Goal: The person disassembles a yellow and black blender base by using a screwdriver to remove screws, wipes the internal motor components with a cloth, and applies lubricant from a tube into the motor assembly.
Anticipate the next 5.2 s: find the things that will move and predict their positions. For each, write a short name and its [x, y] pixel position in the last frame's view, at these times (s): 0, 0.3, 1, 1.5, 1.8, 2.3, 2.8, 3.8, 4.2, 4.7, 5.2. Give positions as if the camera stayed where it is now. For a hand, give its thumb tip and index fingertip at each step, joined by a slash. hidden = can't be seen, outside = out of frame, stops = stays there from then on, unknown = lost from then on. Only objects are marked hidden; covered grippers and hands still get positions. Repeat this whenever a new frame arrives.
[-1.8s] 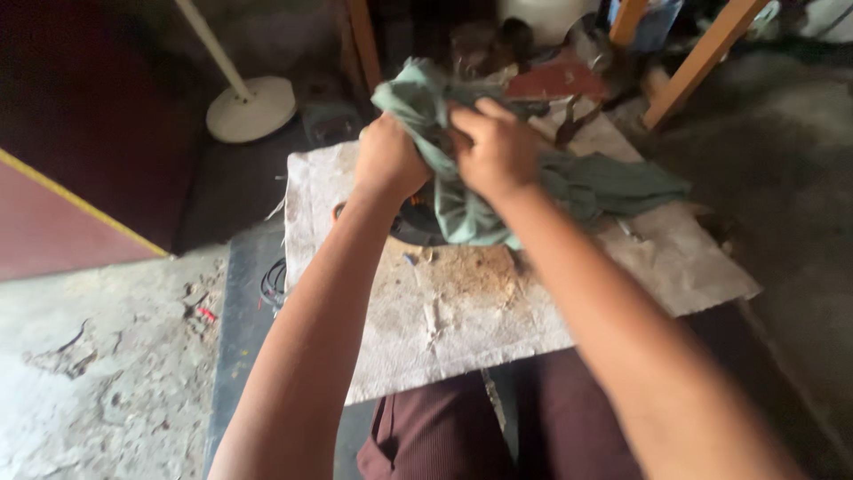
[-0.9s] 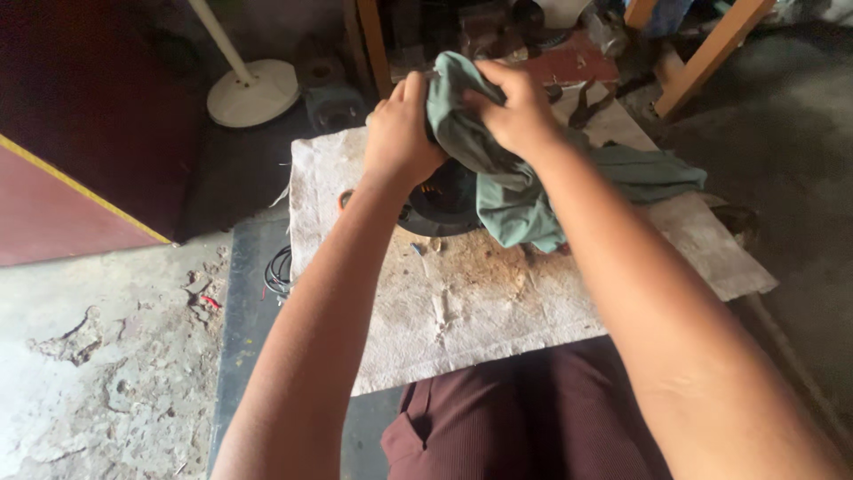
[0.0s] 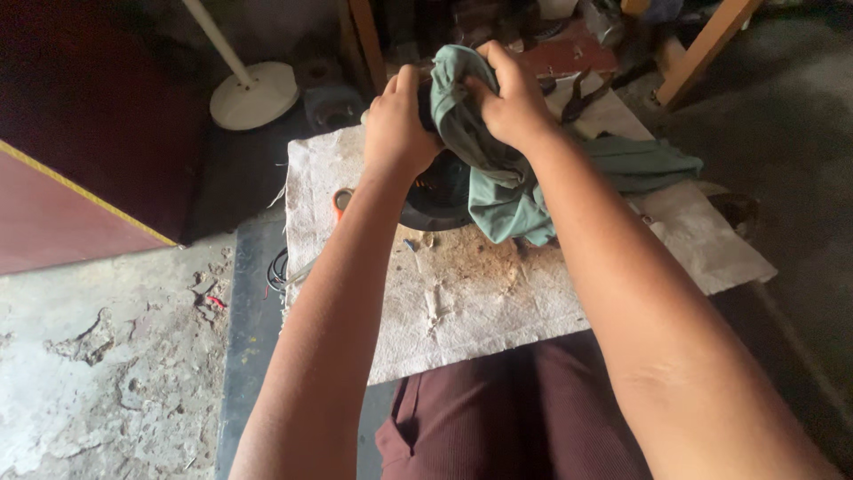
right hand: [467, 78]/[472, 61] [511, 75]/[513, 40] [446, 65]/[471, 60] [479, 85]/[486, 60] [503, 79]/[520, 58] [459, 89]/[451, 50] [437, 81]/[446, 59] [433, 76]/[453, 67] [441, 69]/[461, 72] stops

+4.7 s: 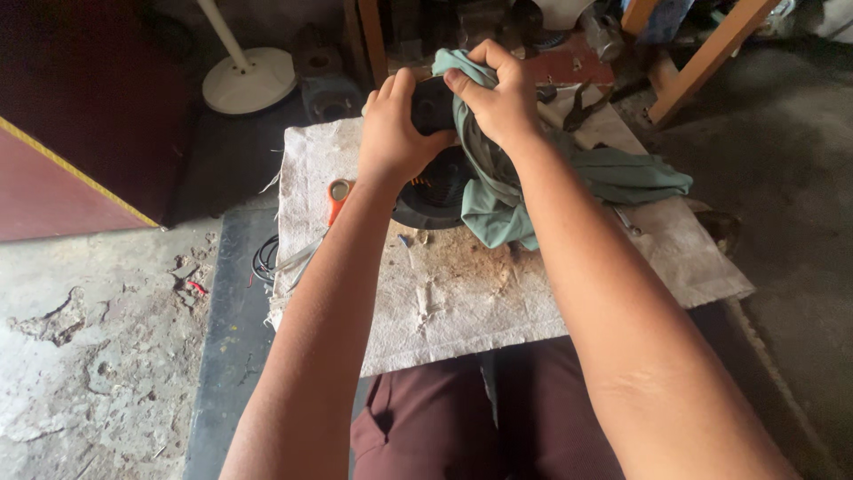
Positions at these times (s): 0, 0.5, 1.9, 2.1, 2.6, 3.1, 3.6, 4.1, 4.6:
right hand: [446, 72]/[466, 76] [446, 71]/[464, 76] [440, 67]/[452, 54] [445, 77]/[449, 56] [433, 72]/[455, 59] [442, 81]/[469, 62] [448, 51]/[469, 59] [434, 101]/[481, 69] [449, 119]/[493, 64]

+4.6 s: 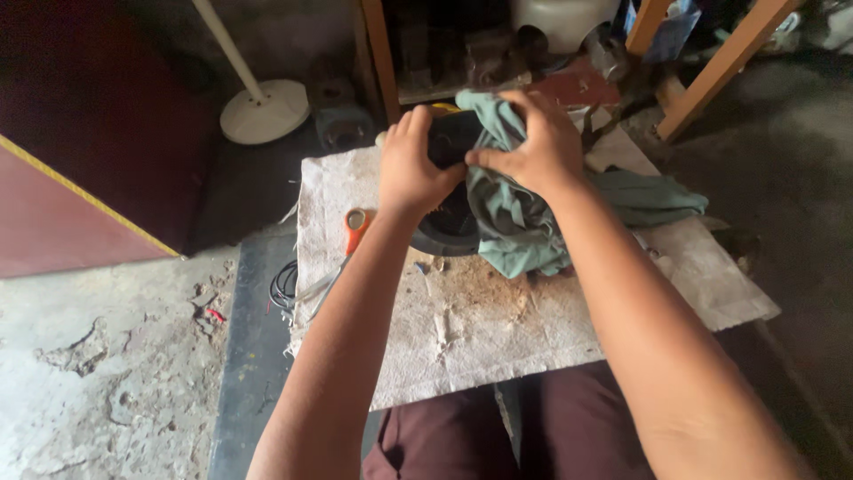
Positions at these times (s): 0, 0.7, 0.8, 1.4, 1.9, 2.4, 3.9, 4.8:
yellow and black blender base: [457, 184] [459, 177] [463, 176] [469, 182] [468, 189] [474, 182] [483, 183] [494, 191]
pale green cloth: [517, 203] [540, 184] [548, 188] [552, 191] [515, 198] [523, 196] [533, 213] [577, 192]
left hand: [464, 162]/[439, 115] [451, 149]/[445, 104] [448, 156]/[443, 109] [470, 158]/[443, 112] [475, 162]/[446, 113] [481, 168]/[447, 116] [456, 150]/[441, 116] [467, 149]/[448, 117]
right hand: [464, 150]/[506, 96] [453, 89]/[465, 98] [458, 88]/[471, 96] [459, 88]/[476, 97] [474, 98]/[483, 103] [490, 96]/[503, 106] [531, 94]/[534, 113] [442, 90]/[451, 105]

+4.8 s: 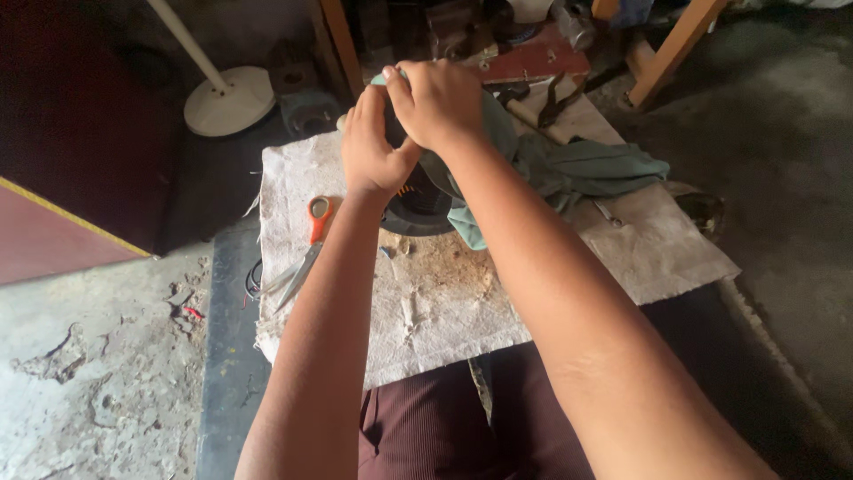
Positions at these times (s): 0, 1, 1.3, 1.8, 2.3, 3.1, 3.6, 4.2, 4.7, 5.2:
yellow and black blender base: [426, 171] [425, 168] [443, 170] [408, 185] [408, 185] [419, 178] [420, 175] [403, 180] [393, 190] [372, 181]
pale green cloth: [533, 167] [531, 176] [545, 191] [495, 135] [255, 193] [305, 185] [317, 157] [300, 184] [299, 198] [283, 190]
left hand: [418, 129]/[395, 98] [412, 140]/[391, 93] [408, 139]/[383, 92] [495, 180]/[433, 78] [328, 19]/outside [365, 162]/[370, 164] [419, 123]/[407, 122] [365, 142]/[349, 153] [368, 155]/[343, 158] [328, 171]/[369, 157]
right hand: [386, 69]/[399, 84] [462, 66]/[462, 80] [522, 132]/[515, 159] outside [373, 39]/[377, 26] [400, 85]/[406, 92] [437, 75]/[439, 86] [387, 85]/[394, 94] [395, 95]/[400, 104] [439, 107]/[424, 109]

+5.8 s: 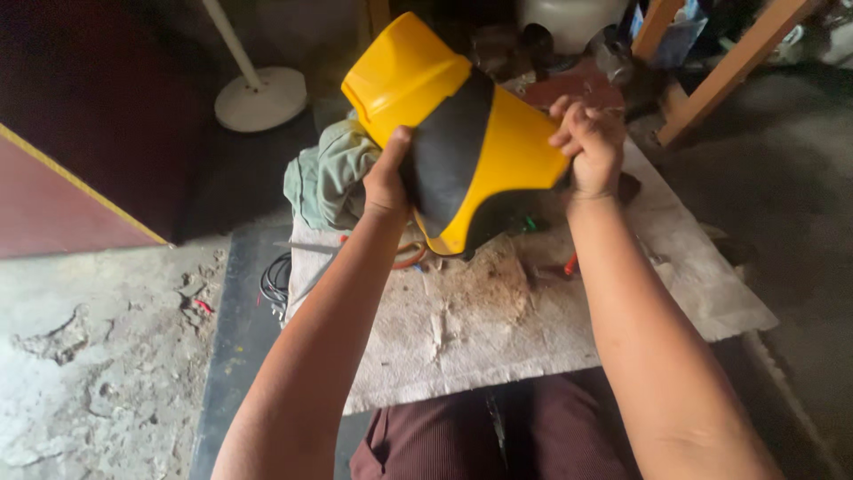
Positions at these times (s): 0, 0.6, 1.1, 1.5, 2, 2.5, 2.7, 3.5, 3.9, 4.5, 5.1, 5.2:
yellow and black blender base: [456, 140] [522, 164] [534, 169] [531, 169] [523, 184] [501, 152] [470, 160] [508, 174] [623, 142] [598, 136] [578, 135] [545, 141]
pale green cloth: [333, 176] [381, 189] [385, 191] [358, 194] [352, 196] [364, 187] [352, 182] [356, 199] [375, 191] [337, 195] stops
green-handled screwdriver: [525, 224] [525, 224] [525, 224] [525, 224] [525, 224] [525, 224] [525, 224] [525, 224] [525, 224] [525, 224] [420, 228] [402, 232]
left hand: [404, 134]/[414, 123] [494, 171]/[503, 171] [488, 190]/[486, 188] [441, 196]/[413, 207] [437, 200]/[430, 202] [463, 205]/[432, 182] [482, 180]/[441, 196] [389, 247]/[384, 230] [393, 245]/[383, 218] [442, 205]/[442, 195] [411, 239]/[433, 210] [403, 249]/[416, 210]
right hand: [575, 115]/[569, 146] [586, 129]/[594, 124] [513, 67]/[529, 41] [591, 90]/[594, 47] [604, 123]/[588, 81] [546, 65]/[570, 49] [495, 91]/[517, 61] [563, 89]/[561, 72] [633, 79]/[632, 63] [666, 98]/[658, 81] [700, 67]/[698, 50] [653, 69]/[670, 43]

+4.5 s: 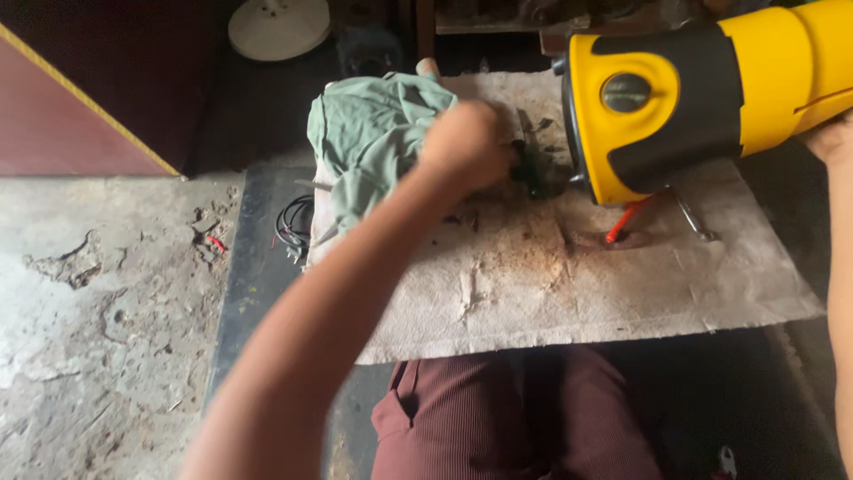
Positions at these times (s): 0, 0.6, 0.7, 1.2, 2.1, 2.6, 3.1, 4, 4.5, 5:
yellow and black blender base: [700, 96] [662, 95] [622, 97] [574, 101] [606, 131] [606, 131] [614, 118] [603, 86] stops
pale green cloth: [376, 136] [376, 136] [376, 136] [376, 136] [376, 136] [401, 143] [388, 145] stops
green-handled screwdriver: [526, 167] [470, 179] [451, 180] [433, 180] [636, 106] [693, 144] outside outside outside outside
left hand: [499, 156]/[499, 145] [455, 190]/[484, 160] [447, 200]/[468, 158] [432, 193]/[437, 158] [543, 137]/[560, 27] [437, 176]/[413, 120] [637, 85]/outside [640, 61]/[606, 3] [639, 54]/outside [638, 54]/outside
right hand: [801, 56]/[796, 33] [843, 24]/[847, 1] [782, 20]/outside outside/[614, 8] [630, 70]/[636, 4] [683, 136]/[689, 127] outside outside outside outside

